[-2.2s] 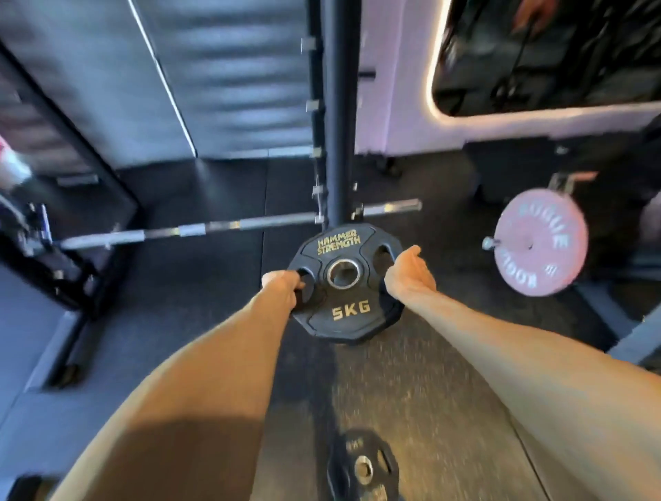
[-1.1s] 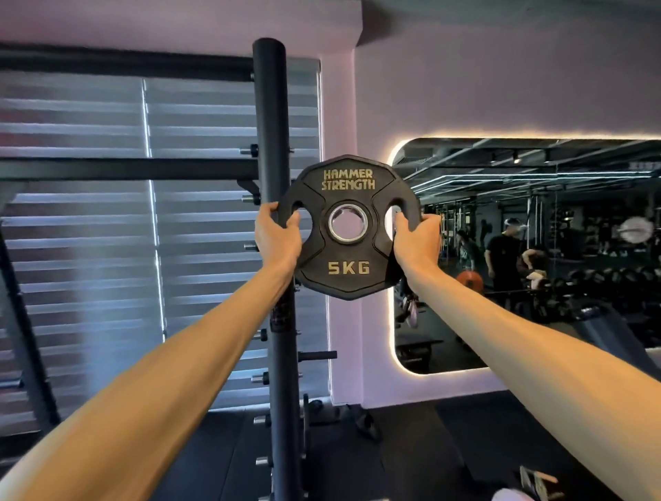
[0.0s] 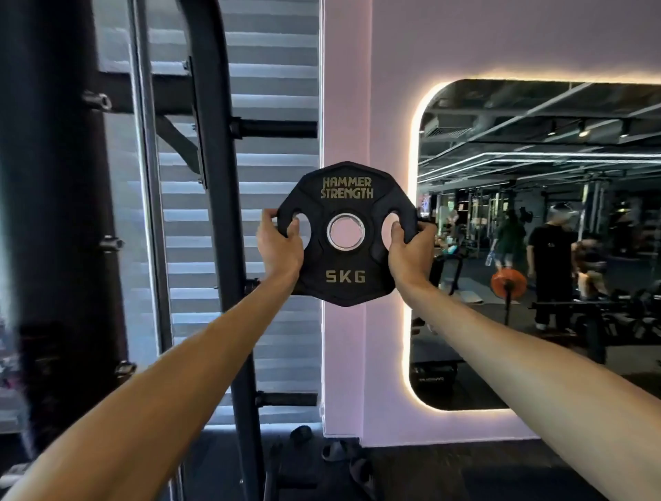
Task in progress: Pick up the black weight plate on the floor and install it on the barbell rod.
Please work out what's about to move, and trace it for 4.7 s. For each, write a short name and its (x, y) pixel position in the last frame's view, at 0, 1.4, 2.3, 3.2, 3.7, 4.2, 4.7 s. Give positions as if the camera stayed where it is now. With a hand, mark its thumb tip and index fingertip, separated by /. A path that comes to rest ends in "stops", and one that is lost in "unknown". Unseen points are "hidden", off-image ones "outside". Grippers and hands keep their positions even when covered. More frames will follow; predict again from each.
black Hammer Strength 5 kg plate: (346, 232) (320, 285) (319, 286) (313, 287) (301, 286) (273, 286) (262, 286)
left hand: (296, 217)/(286, 215) (296, 278)/(289, 279) (307, 281)/(304, 263) (310, 286)/(309, 269) (297, 288)/(293, 273) (271, 289)/(264, 274) (260, 288)/(251, 275)
right hand: (401, 225)/(413, 227) (343, 278)/(346, 279) (330, 280)/(328, 281) (318, 281)/(315, 280) (310, 276)/(302, 275) (280, 279)/(276, 275) (270, 279)/(264, 276)

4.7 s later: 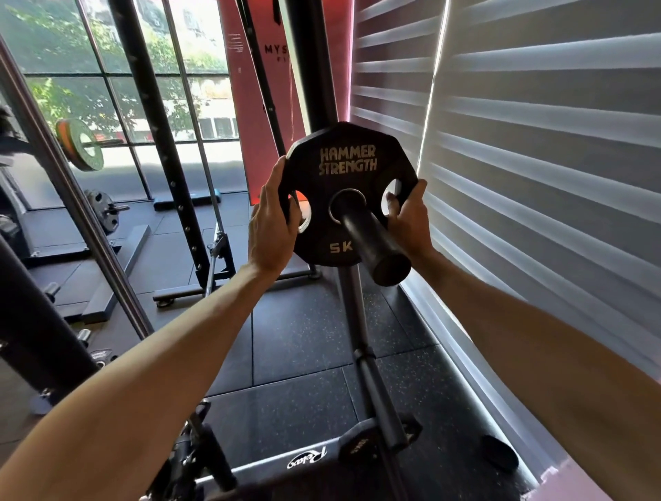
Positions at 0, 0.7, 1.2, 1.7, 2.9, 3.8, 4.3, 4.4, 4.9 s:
left hand: (292, 195)/(278, 161) (203, 364)/(204, 365) outside outside outside outside outside outside outside
right hand: (383, 193)/(405, 186) (291, 367)/(301, 365) outside outside outside outside outside outside outside

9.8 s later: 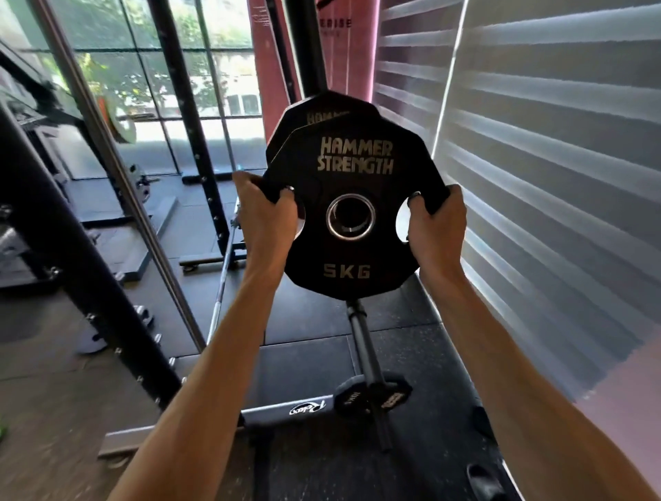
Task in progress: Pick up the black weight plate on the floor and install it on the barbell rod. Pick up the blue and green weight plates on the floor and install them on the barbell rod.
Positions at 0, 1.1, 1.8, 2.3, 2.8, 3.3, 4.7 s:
black Hammer Strength 5 kg plate: (351, 211) (339, 173) (297, 207) stops
left hand: (286, 191)/(267, 181) (296, 157)/(273, 152) (123, 417)/(124, 422) outside outside outside outside
right hand: (417, 192)/(431, 191) (382, 175)/(398, 170) (156, 385)/(176, 392) outside outside outside outside

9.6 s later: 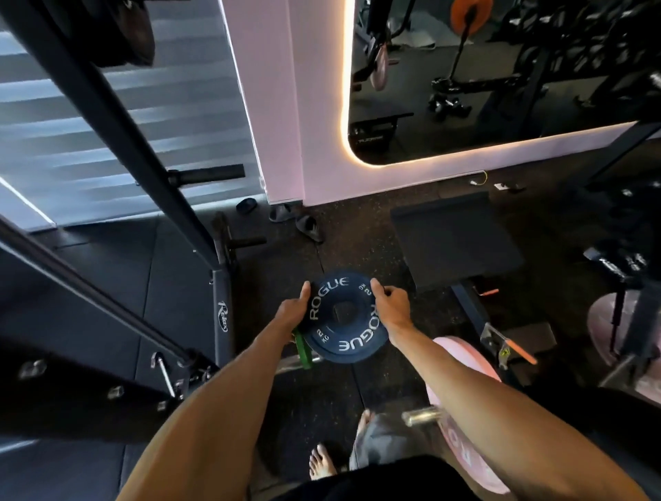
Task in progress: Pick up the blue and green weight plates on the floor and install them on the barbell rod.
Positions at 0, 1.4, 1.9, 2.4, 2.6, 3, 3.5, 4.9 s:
blue Rogue weight plate: (344, 315) (264, 171) (248, 167) (241, 164) (241, 158) (225, 161) (193, 168) (183, 160)
green Rogue weight plate: (303, 349) (265, 209) (266, 202) (268, 194) (275, 198) (270, 207) (258, 195) (239, 171)
left hand: (310, 281)/(312, 310) (231, 173)/(247, 199) (225, 180)/(237, 199) (230, 178)/(242, 195) (240, 187)/(245, 197) (255, 201)/(250, 213) (242, 195)/(244, 196) (237, 187)/(239, 181)
right hand: (370, 281)/(369, 302) (255, 150)/(262, 155) (235, 151)/(238, 151) (229, 152)/(229, 150) (232, 154)/(231, 150) (219, 156)/(212, 155) (184, 161)/(176, 160) (242, 158)/(241, 161)

